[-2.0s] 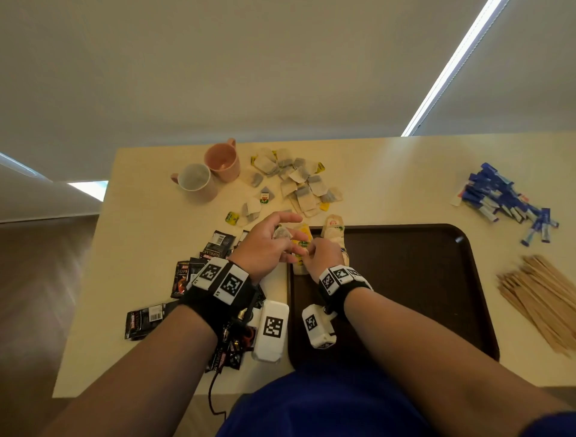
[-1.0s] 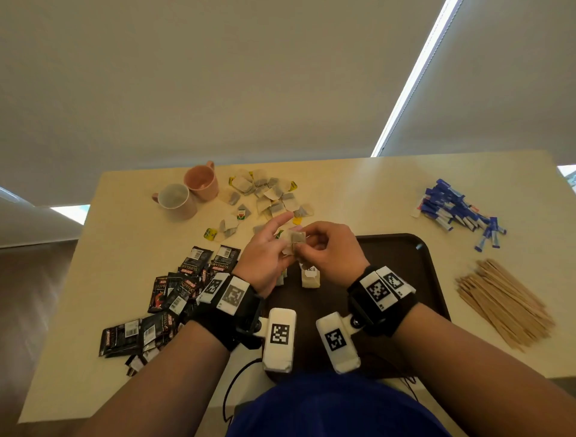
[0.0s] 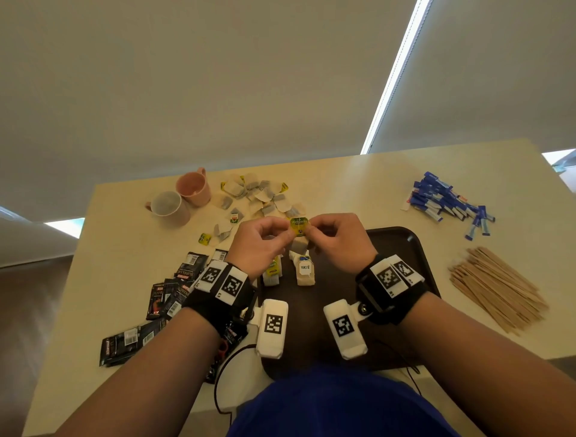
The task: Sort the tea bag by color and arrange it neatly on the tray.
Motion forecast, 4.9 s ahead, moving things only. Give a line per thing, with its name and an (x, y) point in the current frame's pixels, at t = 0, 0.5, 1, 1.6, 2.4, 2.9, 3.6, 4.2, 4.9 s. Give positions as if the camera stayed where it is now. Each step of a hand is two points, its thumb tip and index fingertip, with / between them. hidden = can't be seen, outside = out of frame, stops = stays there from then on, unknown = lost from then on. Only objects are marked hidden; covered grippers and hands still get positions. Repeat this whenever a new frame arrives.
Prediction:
tea bag with yellow-green tag: (299, 238) (288, 243) (272, 281) stops
bunch of tea bags: (257, 194) (257, 194) (257, 194) (257, 194) (264, 192) (265, 196) (265, 197) (256, 174) (272, 219)
left hand: (292, 232)/(294, 224) (282, 235)/(281, 230) (243, 253)/(249, 250) (249, 259)/(252, 256) (277, 223)/(273, 177) (271, 224)/(273, 196) (267, 210)/(268, 197) (259, 186)/(259, 177) (282, 221)/(284, 209)
right hand: (305, 228)/(299, 229) (294, 235)/(295, 236) (277, 271)/(277, 272) (273, 269)/(280, 265) (301, 261)/(299, 263) (302, 259)/(300, 261) (301, 260)/(298, 260) (306, 253)/(304, 255) (296, 224)/(283, 230)

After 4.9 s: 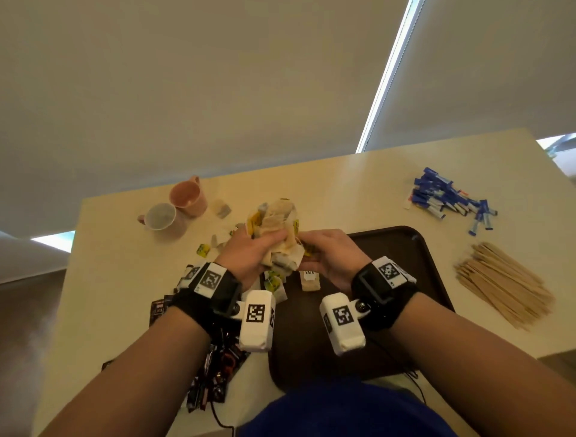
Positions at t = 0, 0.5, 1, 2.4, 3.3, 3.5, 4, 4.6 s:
bunch of tea bags: (276, 232) (285, 253) (279, 246) (276, 240) (284, 241) (279, 241) stops
tea bag with yellow-green tag: hidden hidden hidden (336, 228) (331, 235) (330, 237) (327, 232) (309, 222)
left hand: (286, 233)/(287, 219) (295, 251)/(298, 239) (290, 241)/(290, 234) (286, 241)/(290, 239) (299, 222)/(295, 218) (297, 221)/(290, 223) (288, 233)/(286, 228) (304, 236)/(291, 228)
right hand: (301, 235)/(287, 241) (311, 258)/(311, 249) (305, 235)/(320, 249) (314, 229)/(310, 224) (313, 220)/(314, 211) (324, 224)/(311, 223) (330, 235)/(302, 221) (301, 233)/(306, 220)

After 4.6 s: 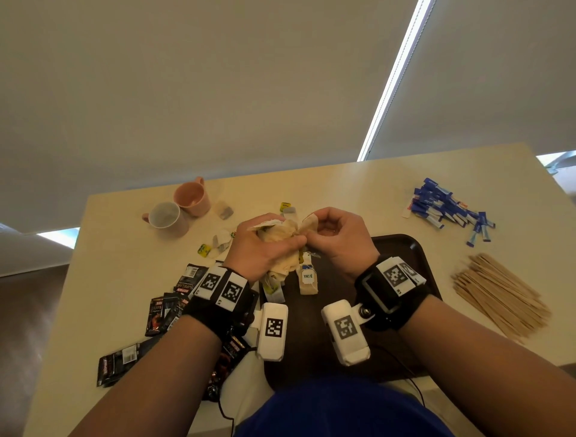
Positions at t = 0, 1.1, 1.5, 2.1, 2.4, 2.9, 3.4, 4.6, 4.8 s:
bunch of tea bags: (279, 245) (273, 213) (278, 222) (277, 248) (272, 244) stops
tea bag with yellow-green tag: (309, 224) (300, 194) (309, 202) (308, 231) (304, 236) stops
left hand: (303, 238)/(292, 230) (292, 199)/(291, 193) (302, 210)/(301, 203) (300, 237)/(296, 241) (296, 231)/(291, 238) (293, 233)/(291, 232) (292, 235)/(289, 235) (291, 235)/(290, 231) (290, 234)/(292, 229)
right hand: (301, 235)/(306, 223) (306, 255)/(293, 254) (313, 253)/(307, 247) (311, 203)/(305, 194) (317, 213)/(310, 212) (320, 231)/(306, 216) (321, 230)/(305, 217) (314, 236)/(311, 223) (313, 234)/(310, 228)

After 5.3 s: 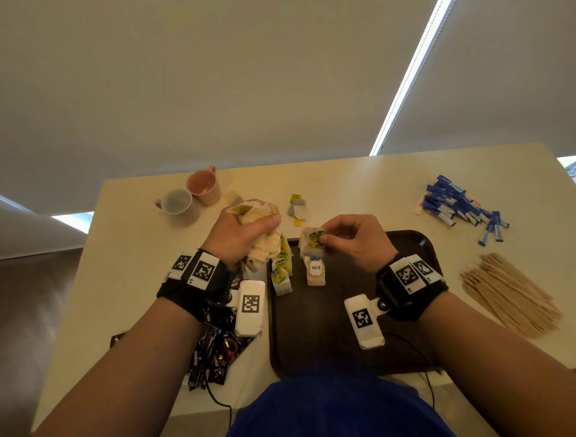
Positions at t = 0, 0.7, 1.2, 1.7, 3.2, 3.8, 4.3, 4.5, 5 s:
bunch of tea bags: (260, 232) (245, 246) (247, 248) (250, 248) (280, 224) (263, 245) (268, 249) (257, 248) (244, 239)
tea bag with yellow-green tag: (312, 241) (284, 294) (283, 293) (282, 291) hidden (275, 291) stops
tea bag with yellow tag: hidden hidden hidden hidden (324, 236) (315, 241) (294, 235) (281, 238) (282, 256)
left hand: (282, 217)/(277, 214) (263, 231)/(260, 231) (265, 232)/(262, 231) (267, 233)/(265, 232) (280, 208)/(289, 213) (286, 234)/(276, 236) (288, 240)/(285, 235) (276, 240)/(273, 234) (258, 231)/(253, 227)
right hand: (323, 239)/(319, 233) (285, 290)/(283, 288) (280, 288)/(292, 284) (289, 281)/(291, 280) (335, 235)/(330, 234) (321, 236)/(314, 228) (293, 229)/(289, 223) (277, 233)/(275, 228) (282, 261)/(285, 252)

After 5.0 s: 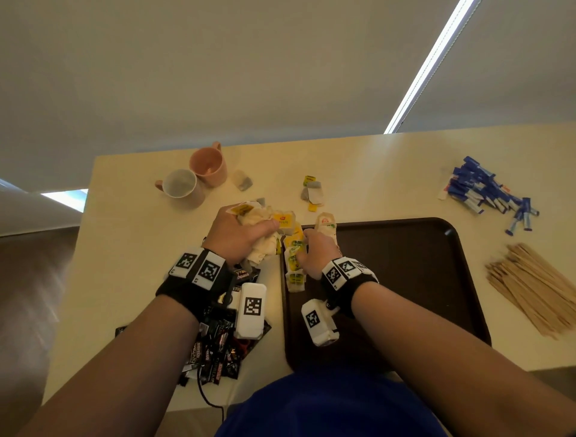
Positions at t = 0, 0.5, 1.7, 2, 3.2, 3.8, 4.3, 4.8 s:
bunch of tea bags: (261, 230) (260, 234) (268, 238) (261, 233) (255, 233) (269, 234) (301, 251) (331, 253)
tea bag with yellow tag: (298, 244) (296, 247) (297, 234) (314, 251) (293, 241) (297, 248) hidden hidden
left hand: (277, 221)/(271, 216) (275, 224)/(267, 222) (286, 229)/(278, 228) (281, 226)/(276, 219) (274, 225)/(269, 223) (290, 223)/(281, 225) (318, 242)/(313, 234) (348, 227)/(347, 222)
right hand: (299, 251)/(301, 240) (300, 254)/(299, 250) (299, 230)/(297, 230) (315, 246)/(316, 247) (299, 249)/(299, 244) (300, 223)/(299, 225) (314, 226)/(318, 228) (343, 225)/(346, 222)

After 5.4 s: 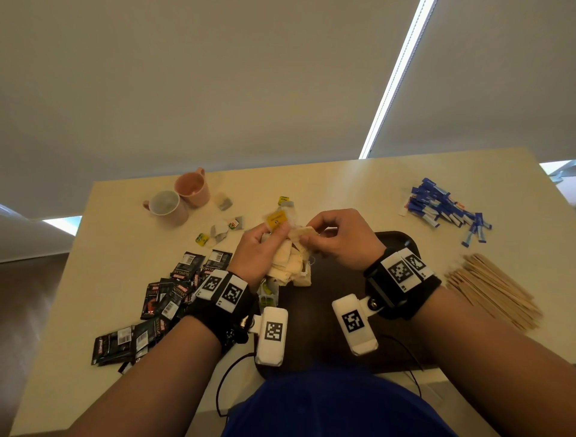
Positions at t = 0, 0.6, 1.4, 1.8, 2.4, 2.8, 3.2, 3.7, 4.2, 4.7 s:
bunch of tea bags: (284, 252) (281, 253) (279, 255) (267, 248) (265, 247) (268, 248) (275, 248) (271, 233) (275, 230) (277, 250)
tea bag with green tag on string: (303, 235) (298, 227) (309, 218) (322, 217) (322, 230) (305, 228) (300, 231) (296, 212) (299, 210) (304, 234)
left hand: (288, 222)/(296, 230) (286, 221)/(297, 233) (291, 243)/(296, 233) (278, 234)/(276, 223) (276, 236)/(276, 221) (282, 236)/(284, 223) (289, 239)/(290, 231) (287, 221)/(288, 212) (287, 217)/(290, 209) (293, 240)/(294, 234)
right hand: (301, 236)/(304, 234) (301, 241)/(297, 232) (320, 212)/(315, 211) (336, 206)/(331, 201) (329, 218)/(329, 220) (308, 217)/(303, 216) (302, 222)/(300, 218) (298, 254)/(290, 255) (301, 265)/(289, 261) (307, 200)/(302, 194)

